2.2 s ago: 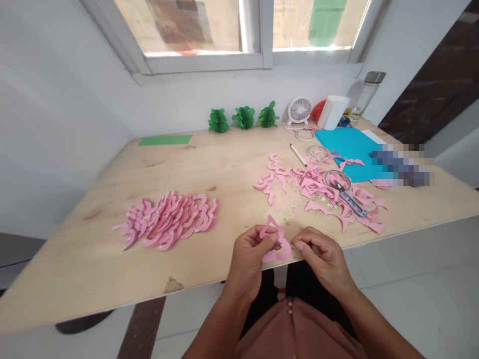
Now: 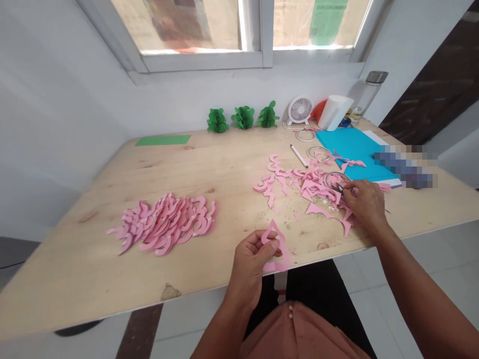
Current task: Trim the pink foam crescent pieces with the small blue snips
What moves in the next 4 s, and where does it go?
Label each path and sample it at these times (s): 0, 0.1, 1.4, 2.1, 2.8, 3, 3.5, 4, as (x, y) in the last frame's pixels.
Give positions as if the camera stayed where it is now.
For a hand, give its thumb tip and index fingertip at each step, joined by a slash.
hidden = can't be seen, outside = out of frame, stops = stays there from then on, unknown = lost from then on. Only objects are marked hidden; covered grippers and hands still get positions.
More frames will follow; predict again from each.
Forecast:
pink foam crescent piece: (278, 249) (278, 249) (280, 248) (282, 252) (281, 255) (283, 254) (284, 257) (285, 262)
left hand: (281, 241)/(277, 239) (281, 241)/(277, 239) (282, 241)/(277, 233) (285, 246)/(284, 241) (283, 249)/(287, 242) (282, 248)/(285, 245) (286, 249)/(286, 251) (290, 251)/(288, 253)
right hand: (346, 190)/(345, 191) (346, 190)/(345, 190) (338, 196)/(339, 198) (291, 245)/(290, 250) (294, 255)/(295, 260) (296, 252)/(296, 257) (294, 250)/(294, 256) (294, 248)/(293, 252)

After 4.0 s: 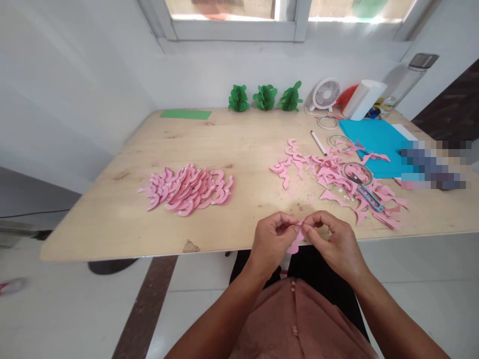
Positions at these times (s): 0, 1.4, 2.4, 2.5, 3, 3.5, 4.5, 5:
left hand: (302, 227)/(301, 229) (298, 232)/(297, 236) (295, 225)/(294, 230) stops
right hand: (306, 225)/(305, 230) (306, 227)/(305, 233) (337, 203)/(332, 205) (355, 190)/(351, 192) (361, 182)/(357, 178) (360, 180)/(353, 178) stops

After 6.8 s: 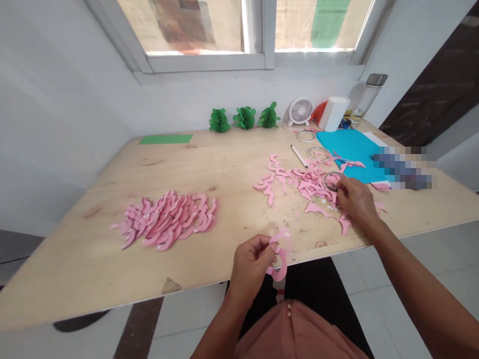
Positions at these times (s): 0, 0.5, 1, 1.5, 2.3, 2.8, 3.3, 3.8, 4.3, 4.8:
pink foam crescent piece: (281, 254) (281, 254) (280, 255) (281, 255) (281, 256) (281, 256) (280, 256) (281, 256) (364, 248) (363, 240)
left hand: (278, 246)/(278, 251) (279, 246)/(278, 253) (278, 246)/(277, 252) (279, 246)/(277, 253) (277, 246)/(277, 253) (277, 245)/(277, 252) (277, 245)/(277, 252) (278, 246)/(278, 253) (355, 241)/(355, 246) (360, 235)/(357, 238)

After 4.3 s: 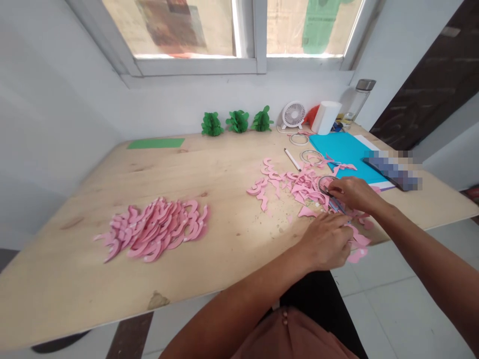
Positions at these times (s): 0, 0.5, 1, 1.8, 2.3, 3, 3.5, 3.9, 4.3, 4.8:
pink foam crescent piece: (357, 252) (356, 244) stops
left hand: (349, 245)/(349, 250) (353, 238)/(350, 242) stops

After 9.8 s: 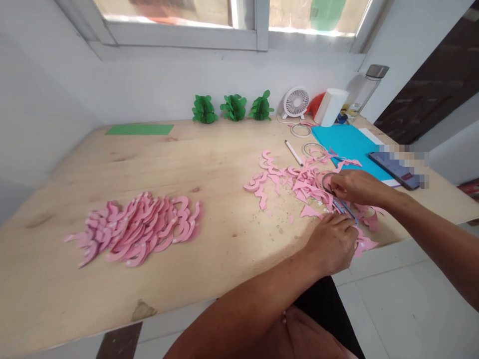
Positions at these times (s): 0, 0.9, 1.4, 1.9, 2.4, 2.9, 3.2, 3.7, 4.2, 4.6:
pink foam crescent piece: (361, 245) (344, 226) (280, 253) (257, 251) (249, 237) (243, 240) (234, 248) stops
small blue snips: (344, 206) (355, 215) (337, 199) (341, 198) (339, 214) (301, 248) (287, 259) (275, 264) (275, 260) (272, 253)
left hand: (359, 242)/(355, 240) (337, 217)/(339, 224) (277, 240)/(279, 246) (254, 239)/(256, 242) (240, 232)/(244, 232) (229, 232)/(230, 212) (277, 264)/(282, 246) (280, 259)/(282, 261) (279, 249)/(282, 248) (281, 248)/(282, 241)
right hand: (336, 188)/(337, 192) (348, 194)/(346, 196) (337, 198)/(335, 186) (345, 198)/(343, 185) (343, 215)/(344, 195) (303, 240)/(309, 215) (290, 252)/(297, 227) (284, 257)/(289, 234) (288, 246)/(285, 242) (284, 243)/(281, 244)

